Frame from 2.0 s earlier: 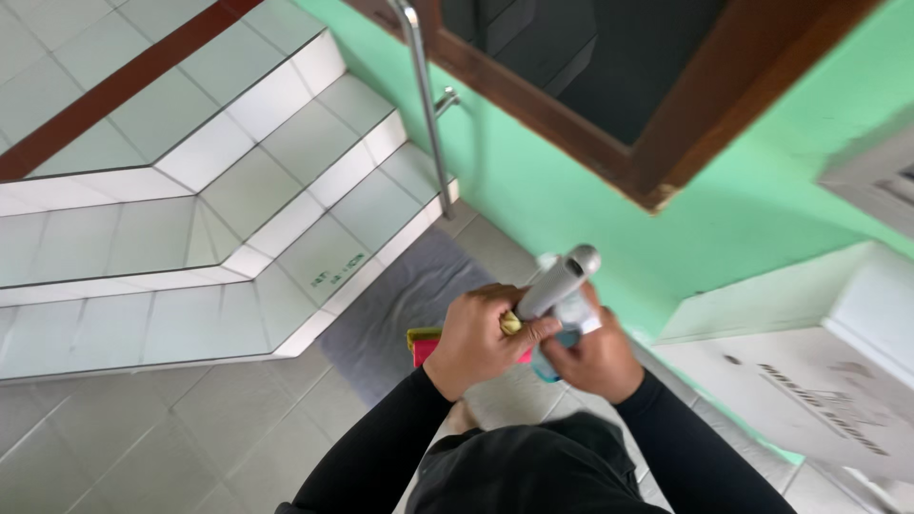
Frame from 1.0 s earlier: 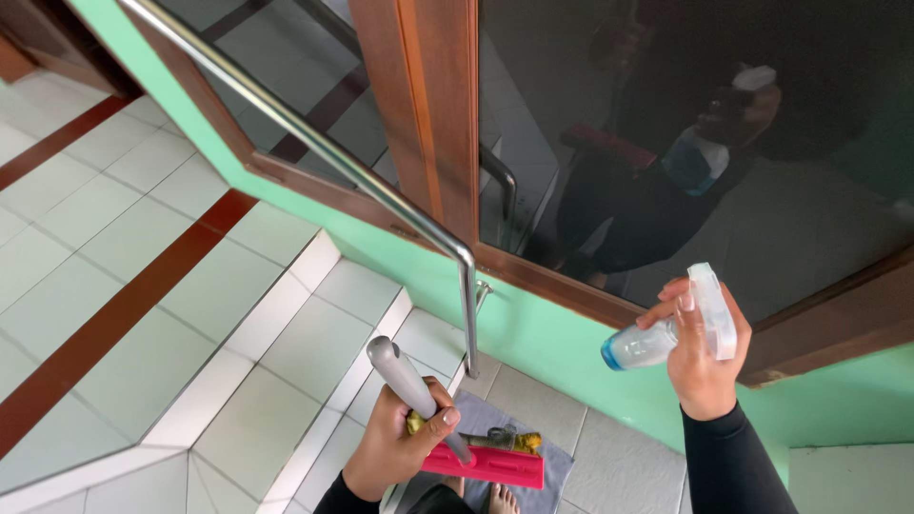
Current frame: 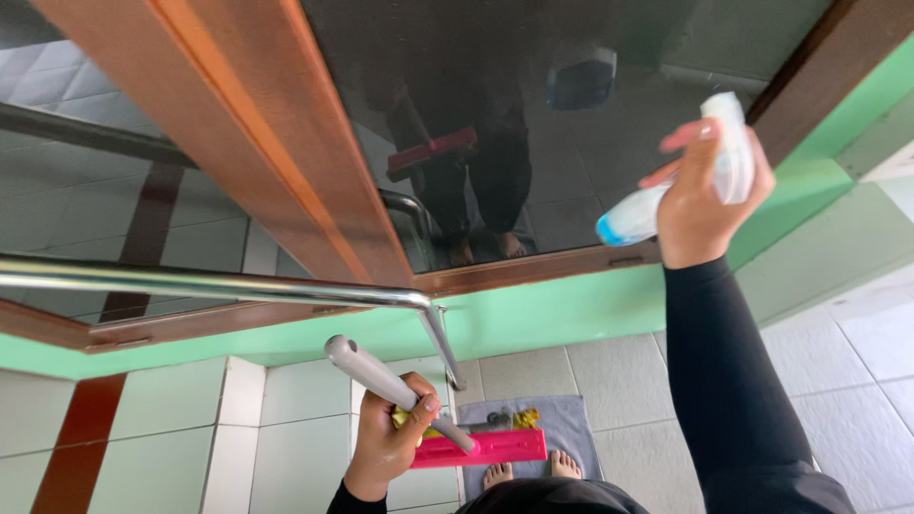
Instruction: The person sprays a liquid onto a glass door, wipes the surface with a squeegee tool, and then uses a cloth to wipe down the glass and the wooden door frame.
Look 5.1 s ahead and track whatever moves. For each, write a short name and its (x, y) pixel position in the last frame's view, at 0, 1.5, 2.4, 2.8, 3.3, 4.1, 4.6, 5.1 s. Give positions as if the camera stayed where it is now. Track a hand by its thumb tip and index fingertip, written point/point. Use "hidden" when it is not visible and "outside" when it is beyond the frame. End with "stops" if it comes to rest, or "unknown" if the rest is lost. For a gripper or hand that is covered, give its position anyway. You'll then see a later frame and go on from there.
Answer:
pink squeegee with grey handle: (453, 434) (515, 421) (506, 408) (533, 398) (596, 355) (475, 350) (467, 361) (483, 376)
clear spray bottle with blue liquid: (678, 193) (672, 297) (591, 321) (694, 312) (775, 187) (494, 201) (592, 200) (528, 162)
small yellow cloth: (401, 418) (469, 413) (470, 390) (498, 377) (554, 326) (428, 327) (420, 342) (435, 356)
left hand: (436, 398)/(429, 416) (505, 393)/(496, 406) (501, 371)/(495, 384) (528, 361)/(521, 372) (592, 309)/(581, 315) (457, 300)/(458, 305) (451, 317)/(453, 324) (468, 331)/(470, 343)
right hand: (705, 123)/(680, 134) (680, 245)/(668, 260) (571, 285)/(578, 302) (692, 264)/(690, 283) (780, 131)/(758, 146) (455, 163)/(460, 170) (592, 142)/(579, 162) (486, 128)/(506, 146)

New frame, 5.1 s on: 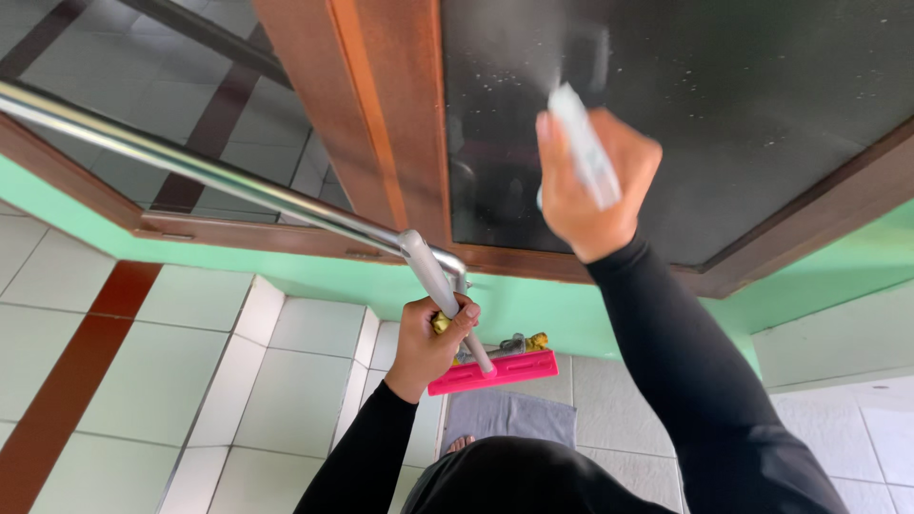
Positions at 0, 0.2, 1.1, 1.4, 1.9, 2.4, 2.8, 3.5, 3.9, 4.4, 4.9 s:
pink squeegee with grey handle: (478, 354) (458, 362) (459, 380) (474, 371) (509, 355) (542, 339) (541, 345) (756, 328) (881, 344) outside (766, 317)
clear spray bottle with blue liquid: (574, 160) (561, 150) (533, 293) (600, 190) (602, 298) (795, 222) (665, 358) (838, 352) outside outside outside
small yellow cloth: (440, 323) (418, 341) (430, 354) (439, 343) (480, 323) (512, 307) (523, 311) (759, 293) (885, 307) outside (811, 319)
left hand: (476, 309)/(475, 321) (454, 323)/(454, 330) (464, 339)/(462, 346) (475, 331)/(472, 337) (516, 317)/(510, 324) (549, 304)/(542, 312) (558, 313)/(548, 322) (811, 304)/(792, 307) outside outside (834, 326)/(844, 306)
right hand: (543, 118)/(558, 140) (525, 107)/(538, 129) (496, 276)/(504, 278) (586, 155)/(582, 162) (592, 261)/(598, 262) (843, 164)/(810, 200) (681, 300)/(675, 317) outside outside outside (845, 297)/(868, 263)

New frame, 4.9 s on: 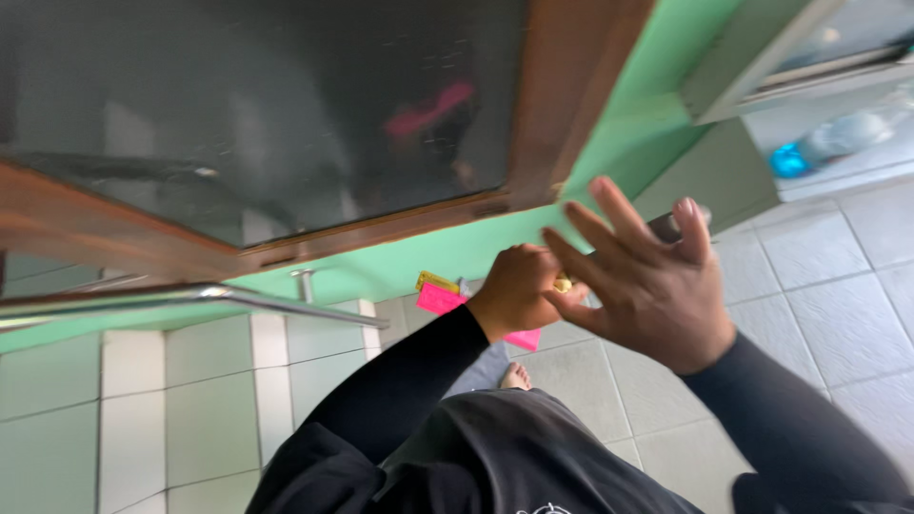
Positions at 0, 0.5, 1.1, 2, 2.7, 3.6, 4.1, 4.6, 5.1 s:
pink squeegee with grey handle: (521, 293) (424, 333) (465, 113) outside (251, 33) (254, 191) (50, 62) (50, 105) (98, 58)
small yellow cloth: (563, 283) (438, 318) (234, 376) (227, 368) (191, 374) (106, 374) (78, 382) (81, 384) (84, 392)
left hand: (583, 286)/(592, 259) (390, 342)/(392, 329) (282, 374)/(274, 365) (263, 352)/(261, 350) (224, 358)/(230, 354) (86, 341)/(124, 342) (66, 349)/(101, 348) (70, 352)/(102, 354) (76, 359)/(103, 359)
right hand: (552, 278)/(557, 240) (537, 371)/(581, 364) (455, 182)/(454, 180) (424, 49)/(415, 66) (250, 98)/(268, 118) (254, 235)/(261, 238) (72, 144)/(100, 164) (51, 164)/(80, 174) (79, 121)/(99, 132)

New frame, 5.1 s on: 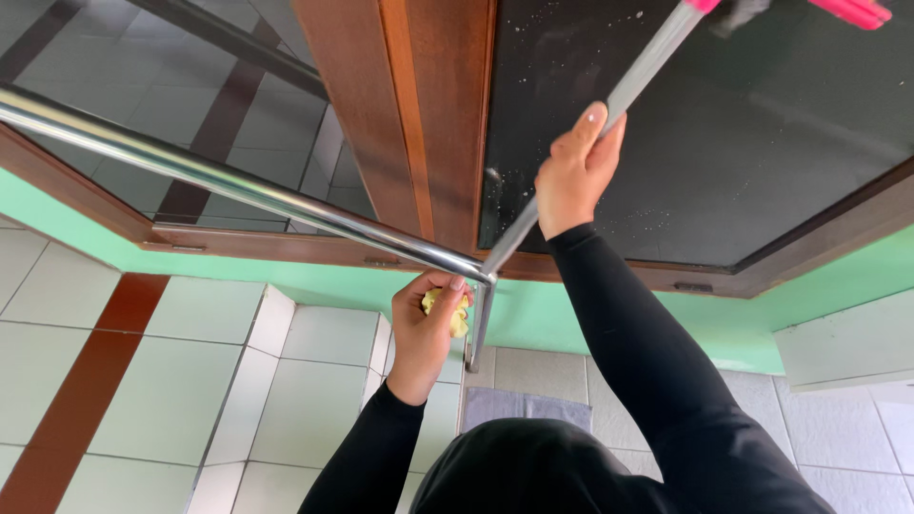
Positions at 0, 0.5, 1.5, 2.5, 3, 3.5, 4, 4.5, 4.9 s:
pink squeegee with grey handle: (646, 69) (579, 52) (530, 97) (662, 177) (673, 210) (573, 229) (633, 247) (773, 294) (571, 241)
small yellow cloth: (448, 310) (472, 306) (529, 299) (530, 298) (519, 297) (494, 303) (509, 299) (568, 299) (550, 311)
left hand: (461, 280)/(467, 288) (485, 276)/(491, 286) (542, 271)/(541, 287) (542, 271)/(544, 285) (526, 264)/(528, 280) (498, 271)/(504, 282) (518, 273)/(521, 287) (582, 276)/(581, 290) (563, 286)/(564, 298)
right hand: (586, 105)/(574, 117) (547, 104)/(542, 117) (534, 155)/(549, 160) (624, 206)/(618, 214) (634, 228)/(626, 234) (588, 242)/(614, 239) (650, 261)/(671, 247) (785, 310)/(810, 326) (582, 253)/(606, 245)

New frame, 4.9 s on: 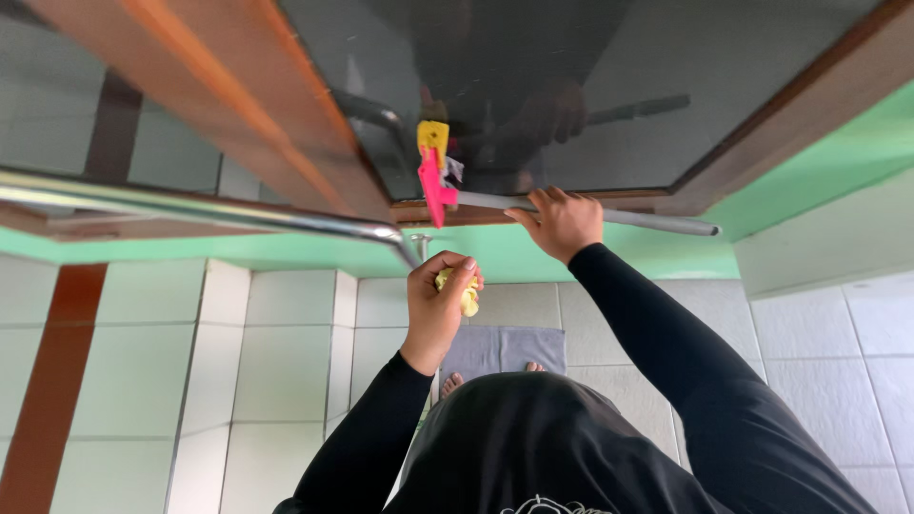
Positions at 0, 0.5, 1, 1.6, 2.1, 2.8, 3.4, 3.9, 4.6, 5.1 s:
pink squeegee with grey handle: (497, 201) (559, 194) (731, 229) (435, 177) (704, 202) (590, 302) (626, 304) (750, 320) (742, 363) (743, 367)
small yellow cloth: (460, 290) (454, 289) (514, 287) (402, 288) (465, 270) (480, 284) (504, 270) (508, 251) (527, 283) (514, 287)
left hand: (471, 262)/(475, 274) (466, 260)/(470, 273) (537, 264)/(536, 279) (397, 258)/(404, 268) (473, 243)/(476, 255) (531, 306)/(541, 258) (520, 218)/(539, 253) (562, 266)/(604, 237) (575, 291)/(607, 279) (572, 293)/(617, 279)
right hand: (508, 213)/(536, 201) (573, 209)/(604, 195) (734, 243)/(765, 258) (450, 189)/(486, 182) (715, 221)/(753, 235) (600, 311)/(627, 278) (650, 229)/(602, 219) (720, 311)/(714, 229) (705, 346)/(710, 271) (694, 379)/(724, 289)

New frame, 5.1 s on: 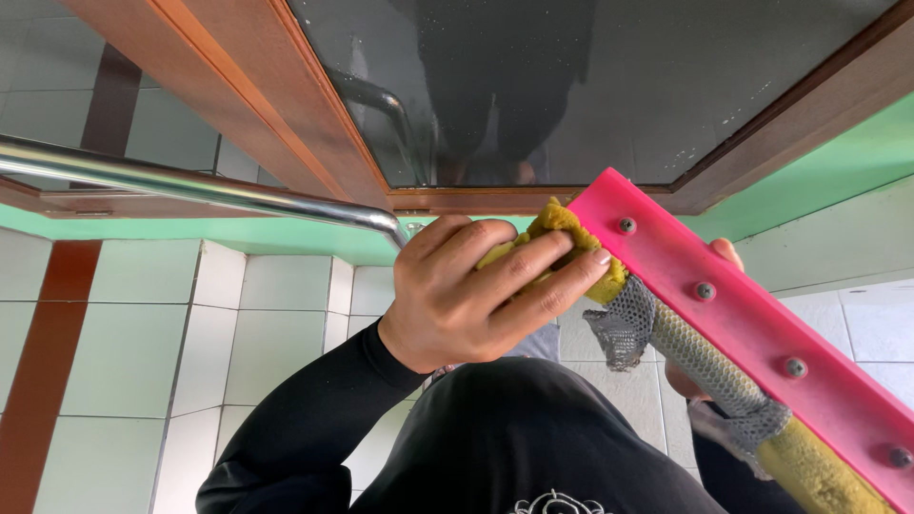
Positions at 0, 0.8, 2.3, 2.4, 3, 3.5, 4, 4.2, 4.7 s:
pink squeegee with grey handle: (735, 343) (718, 340) (731, 346) (728, 346) (705, 361) (698, 360) (687, 349) (715, 353) (727, 364)
small yellow cloth: (501, 254) (494, 242) (494, 284) (490, 278) (486, 284) (483, 282) (496, 281) (489, 296) (486, 310)
left hand: (561, 263)/(609, 244) (553, 268)/(577, 249) (534, 272)/(549, 253) (528, 273)/(552, 252) (526, 280)/(529, 261) (513, 283)/(539, 268) (525, 277)/(536, 259) (540, 300)/(535, 267) (536, 322)/(528, 272)
right hand: (685, 359)/(720, 268) (673, 336)/(680, 262) (676, 326)/(665, 282) (677, 327)/(664, 285) (672, 319)/(654, 290) (680, 266)/(652, 292) (702, 315)/(657, 293) (708, 318)/(665, 285) (728, 330)/(684, 268)

